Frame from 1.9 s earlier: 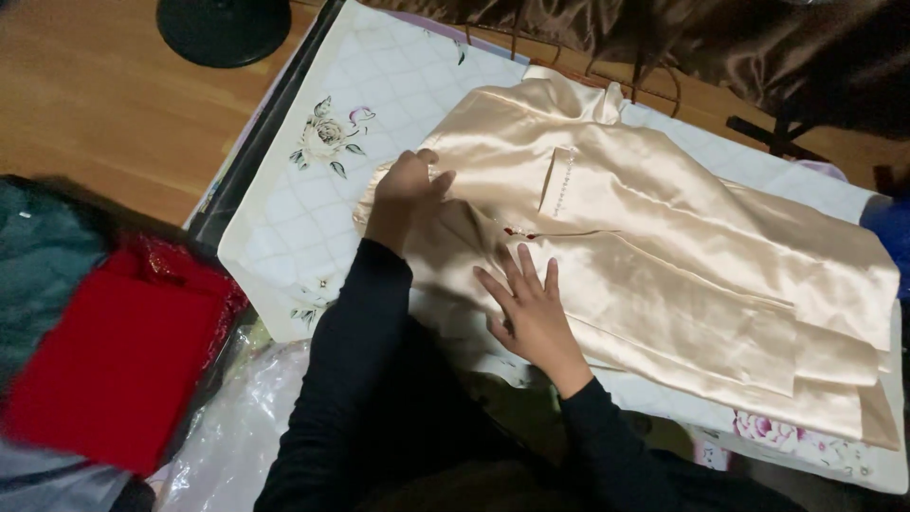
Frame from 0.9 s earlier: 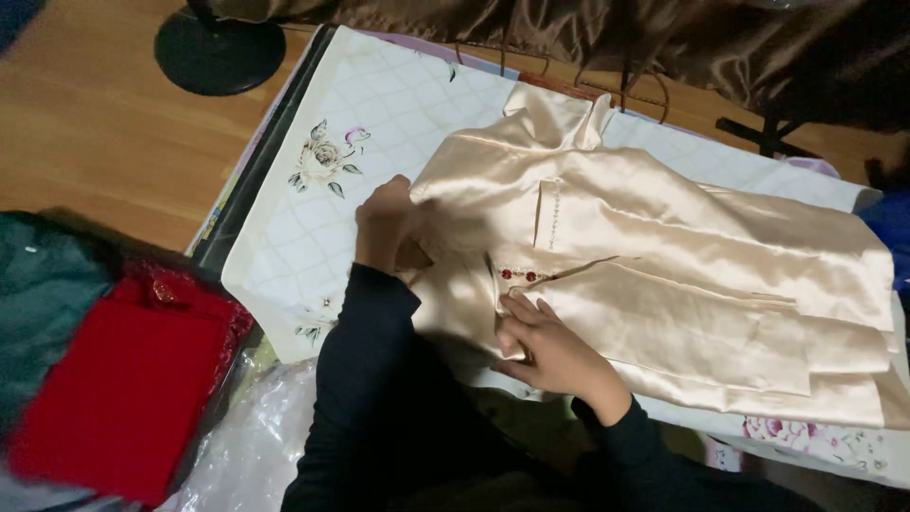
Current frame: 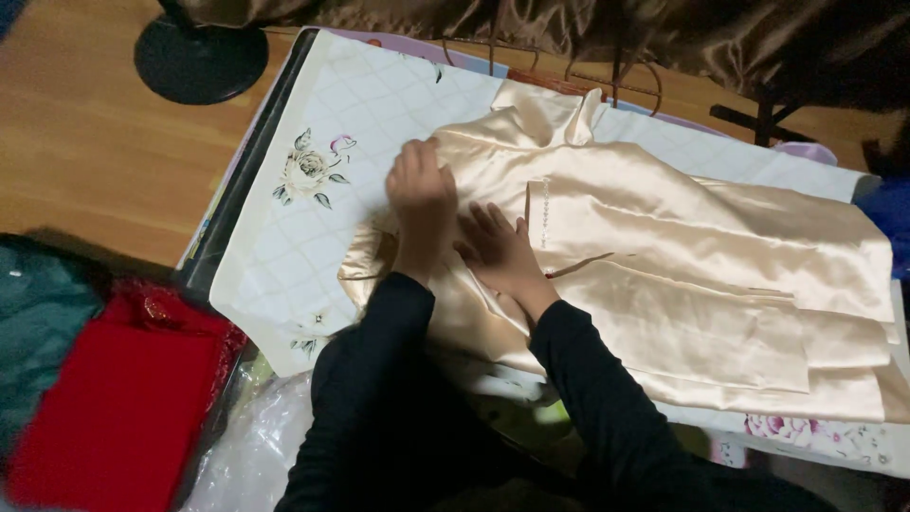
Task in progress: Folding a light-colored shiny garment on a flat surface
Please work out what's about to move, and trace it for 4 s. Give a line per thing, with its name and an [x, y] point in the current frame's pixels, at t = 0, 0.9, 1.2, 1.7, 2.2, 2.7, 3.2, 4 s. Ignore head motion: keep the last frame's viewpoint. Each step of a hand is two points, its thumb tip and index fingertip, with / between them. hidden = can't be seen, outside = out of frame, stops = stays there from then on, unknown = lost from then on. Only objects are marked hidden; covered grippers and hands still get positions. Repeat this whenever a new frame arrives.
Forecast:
left hand: [449, 168]/[441, 146] [493, 219]/[477, 175] [481, 213]/[463, 190] [477, 228]/[446, 191] [486, 229]/[451, 185] [485, 230]/[451, 190] [484, 238]/[452, 188] [561, 230]/[569, 200]
right hand: [461, 252]/[462, 219] [483, 193]/[474, 178] [481, 188]/[489, 174] [440, 194]/[425, 170] [470, 161]/[487, 135] [465, 190]/[467, 166] [534, 154]/[523, 155] [581, 205]/[587, 177]

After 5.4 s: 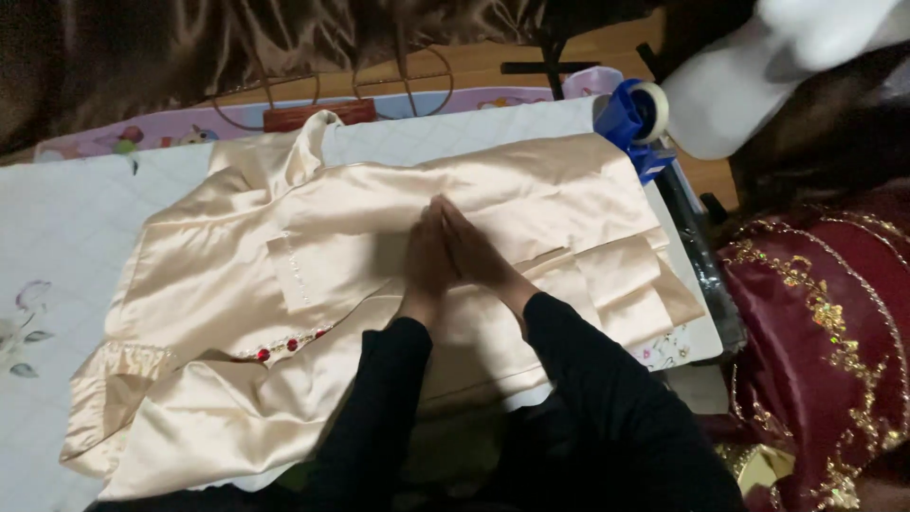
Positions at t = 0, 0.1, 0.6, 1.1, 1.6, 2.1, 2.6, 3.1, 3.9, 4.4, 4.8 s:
cream satin garment: [391, 296] [384, 295] [385, 290] [368, 272] [365, 273] [375, 285] [372, 279] [372, 280] [371, 282] [370, 265] [376, 288]
left hand: [457, 233]/[445, 204] [454, 242]/[441, 210] [458, 242]/[448, 205] [522, 222]/[523, 197] [523, 220]/[524, 192] [473, 209]/[466, 193] [476, 209]/[435, 163] [471, 199]/[437, 160] [436, 190]/[421, 156] [525, 223]/[521, 185] [435, 218]/[422, 184]
right hand: [450, 228]/[449, 197] [451, 234]/[438, 206] [572, 193]/[576, 170] [526, 200]/[518, 176] [581, 190]/[589, 165] [463, 191]/[458, 160] [463, 170]/[458, 146] [561, 146]/[569, 119] [535, 169]/[536, 142] [523, 184]/[517, 162] [578, 204]/[586, 179]

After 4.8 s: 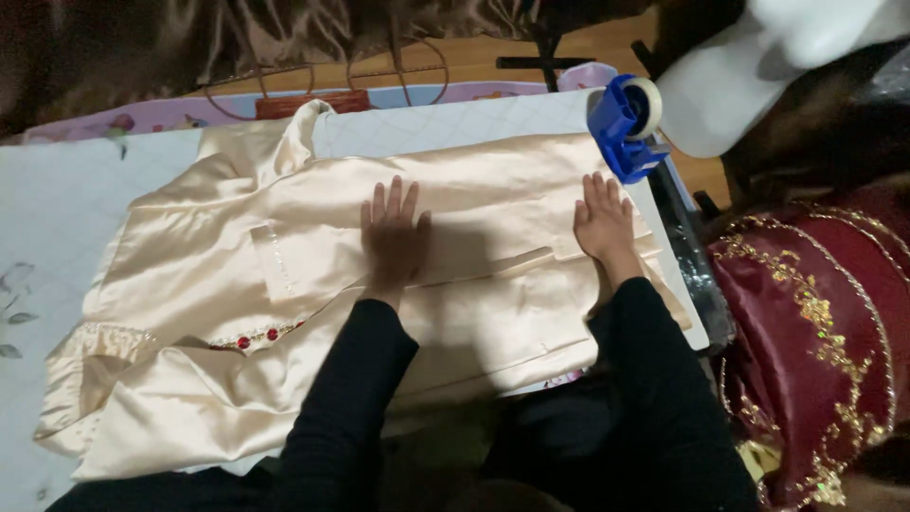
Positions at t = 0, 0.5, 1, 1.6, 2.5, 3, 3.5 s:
cream satin garment: [373, 287] [381, 288] [392, 292] [392, 297] [386, 305] [387, 300] [365, 300]
left hand: [432, 216]/[419, 183] [442, 226]/[437, 193] [355, 208]/[340, 173] [337, 231]/[324, 192] [425, 216]/[421, 196] [459, 242]/[456, 208] [475, 225]/[461, 209]
right hand: [577, 203]/[585, 178] [429, 229]/[428, 201] [424, 252]/[429, 212] [385, 218]/[376, 199] [465, 203]/[463, 181] [542, 218]/[543, 189] [463, 197]/[449, 193]

